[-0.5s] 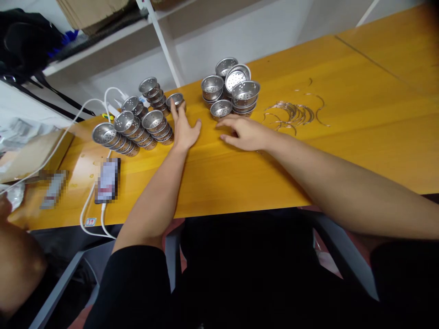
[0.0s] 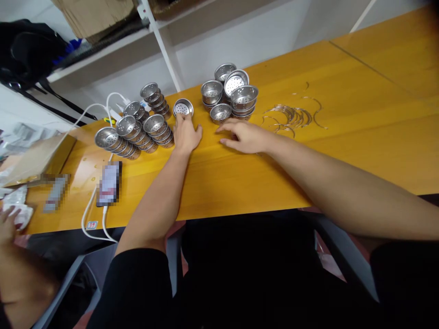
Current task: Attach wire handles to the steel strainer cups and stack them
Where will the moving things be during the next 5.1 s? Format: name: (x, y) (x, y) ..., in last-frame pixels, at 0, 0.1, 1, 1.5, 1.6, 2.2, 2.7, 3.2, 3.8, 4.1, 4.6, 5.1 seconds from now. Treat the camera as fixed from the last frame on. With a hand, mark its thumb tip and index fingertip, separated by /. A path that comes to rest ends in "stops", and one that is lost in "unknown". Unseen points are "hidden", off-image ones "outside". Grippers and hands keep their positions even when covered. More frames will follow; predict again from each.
steel strainer cup: (221, 113) (221, 113) (221, 113) (221, 113) (221, 113) (224, 107) stops
steel strainer cup: (183, 109) (184, 109) (195, 120) (196, 121) (196, 120) (198, 120) (197, 119) (203, 125) (213, 132) (208, 125) (201, 120) (202, 121)
steel strainer cup: (184, 115) (185, 116) (201, 121) hidden hidden hidden hidden hidden (213, 144) stops
curved wire handle: hidden hidden hidden hidden hidden hidden hidden hidden hidden (248, 140) (239, 138) (233, 114)
left hand: (198, 130)/(194, 117) (200, 130)/(194, 120) (209, 125)/(193, 114) (206, 126)/(191, 116) (206, 126)/(191, 116) (209, 124)/(198, 117) (213, 122)/(194, 115) unknown
right hand: (219, 141)/(212, 135) (219, 142)/(212, 135) (220, 143)/(214, 138) (219, 141)/(212, 132) (218, 142)/(212, 129) (223, 135)/(219, 120) (227, 126)/(225, 114) (244, 134)/(247, 132) (259, 145)/(261, 144) (260, 148)/(263, 146) (249, 140)/(249, 136) (241, 120)/(243, 116)

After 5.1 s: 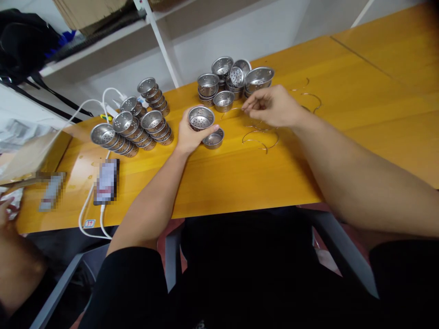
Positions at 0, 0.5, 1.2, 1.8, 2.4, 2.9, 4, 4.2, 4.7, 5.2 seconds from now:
steel strainer cup: (201, 118) (210, 125) (205, 117) (215, 122) stops
curved wire handle: (232, 111) (228, 115) (226, 107) (227, 105) (224, 113) (224, 114) (218, 120) (219, 119) (219, 124) (219, 115)
left hand: (220, 129)/(202, 109) (227, 142)/(217, 117) (220, 131)/(204, 109) (222, 136)/(213, 113) (225, 136)/(219, 114) (231, 138)/(219, 112) (225, 131)/(218, 116) (222, 131)/(218, 115) (228, 134)/(220, 114) (226, 134)/(217, 112)
right hand: (240, 117)/(242, 112) (226, 122)/(228, 117) (224, 110)/(228, 111) (223, 103)/(232, 108) (217, 118)/(225, 117) (216, 118)/(226, 117) (218, 122)/(220, 120) (224, 122)/(224, 118) (219, 125)/(227, 119) (220, 118)/(221, 115)

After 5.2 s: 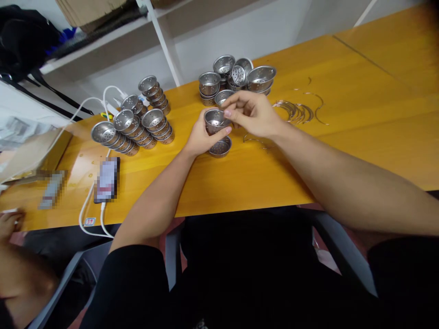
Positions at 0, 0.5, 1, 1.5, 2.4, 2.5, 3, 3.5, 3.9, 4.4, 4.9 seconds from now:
steel strainer cup: (223, 97) (223, 97) (223, 97) (223, 97) (223, 97) (223, 97) (223, 113) (223, 110) (223, 106) stops
steel strainer cup: (217, 120) (212, 118) (213, 118) (211, 119) (227, 91) (226, 91) (225, 101) (223, 98) (225, 93) stops
steel strainer cup: (219, 146) (219, 146) (219, 146) (219, 146) (219, 146) (219, 146) (219, 146) (219, 146) (219, 144) (208, 122) (209, 122)
left hand: (226, 133)/(218, 111) (221, 129)/(212, 107) (223, 131)/(214, 106) (219, 132)/(210, 107) (221, 127)/(212, 112) (221, 127)/(212, 112) (221, 129)/(216, 111) (220, 124)/(218, 114) (220, 164)/(223, 135) (217, 134)/(204, 114) (219, 135)/(206, 115)
right hand: (222, 116)/(223, 113) (219, 125)/(217, 117) (217, 131)/(211, 126) (218, 128)/(219, 125) (226, 111)/(226, 99) (225, 114)/(224, 100) (224, 110)/(227, 106) (225, 109)/(225, 98) (227, 119)/(220, 115) (279, 107)/(291, 103) unknown

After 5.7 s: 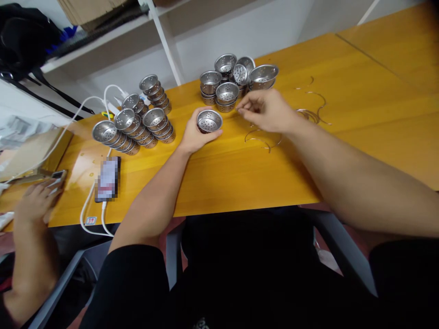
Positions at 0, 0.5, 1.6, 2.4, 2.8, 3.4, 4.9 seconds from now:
steel strainer cup: (209, 122) (215, 123) (216, 125) (214, 121) (214, 122) (240, 112) (240, 105)
steel strainer cup: (154, 117) (154, 117) (154, 117) (154, 117) (154, 117) (154, 117) (166, 106)
stack of steel strainer cups: (163, 129) (163, 129) (163, 129) (163, 129) (163, 129) (163, 129) (176, 112)
curved wire handle: (231, 111) (222, 116) (220, 125) (221, 117) hidden hidden hidden
left hand: (222, 134)/(210, 111) (227, 140)/(214, 114) (226, 139)/(220, 117) (223, 135)/(215, 112) (223, 135)/(215, 113) (219, 129)/(211, 113) (188, 116)/(170, 95)
right hand: (234, 114)/(237, 114) (215, 120)/(224, 119) (217, 131)/(226, 123) (219, 123)/(223, 120) (222, 135)/(214, 130) (239, 121)/(245, 119) (234, 112)/(238, 111)

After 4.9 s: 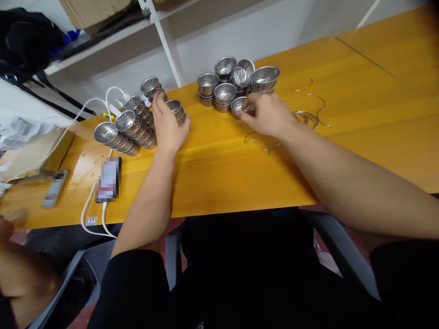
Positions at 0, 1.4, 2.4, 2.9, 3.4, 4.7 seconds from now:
steel strainer cup: (167, 107) (172, 104) (187, 116) (200, 123) (199, 121) (213, 124)
steel strainer cup: hidden hidden (191, 128) (202, 137) (215, 145) (215, 145)
stack of steel strainer cups: (176, 113) (174, 118) (165, 119) stops
curved wire handle: hidden hidden (252, 135) (245, 138) (241, 131) (221, 114)
left hand: (188, 117)/(171, 96) (186, 109)/(171, 96) (202, 120)/(186, 111) (215, 132)/(201, 120) (215, 131)/(201, 114) (227, 137)/(211, 114)
right hand: (234, 113)/(238, 112) (232, 119)/(235, 120) (258, 132)/(257, 133) (254, 139)/(255, 138) (249, 138)/(253, 134) (218, 114)/(219, 118)

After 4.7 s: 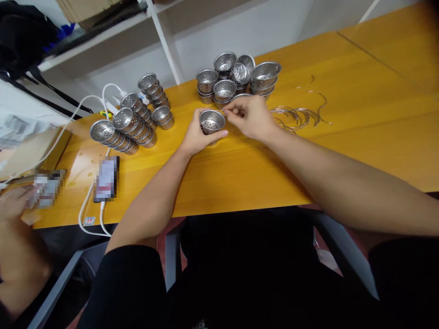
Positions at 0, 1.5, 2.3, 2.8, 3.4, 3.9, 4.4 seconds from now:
steel strainer cup: (212, 122) (213, 122) (214, 121) (214, 120) (209, 118) (210, 118) (246, 94)
curved wire handle: (219, 111) (216, 122) (215, 124) (215, 123) (214, 116) hidden hidden
left hand: (226, 136)/(210, 112) (226, 136)/(215, 111) (225, 134)/(215, 112) (226, 133)/(215, 111) (220, 132)/(208, 107) (221, 132)/(210, 104) (212, 125)/(208, 107)
right hand: (217, 112)/(218, 116) (215, 129)/(223, 122) (209, 130)/(223, 123) (210, 128)/(223, 124) (213, 126)/(217, 118) (214, 133)/(211, 126) (248, 106)/(248, 100)

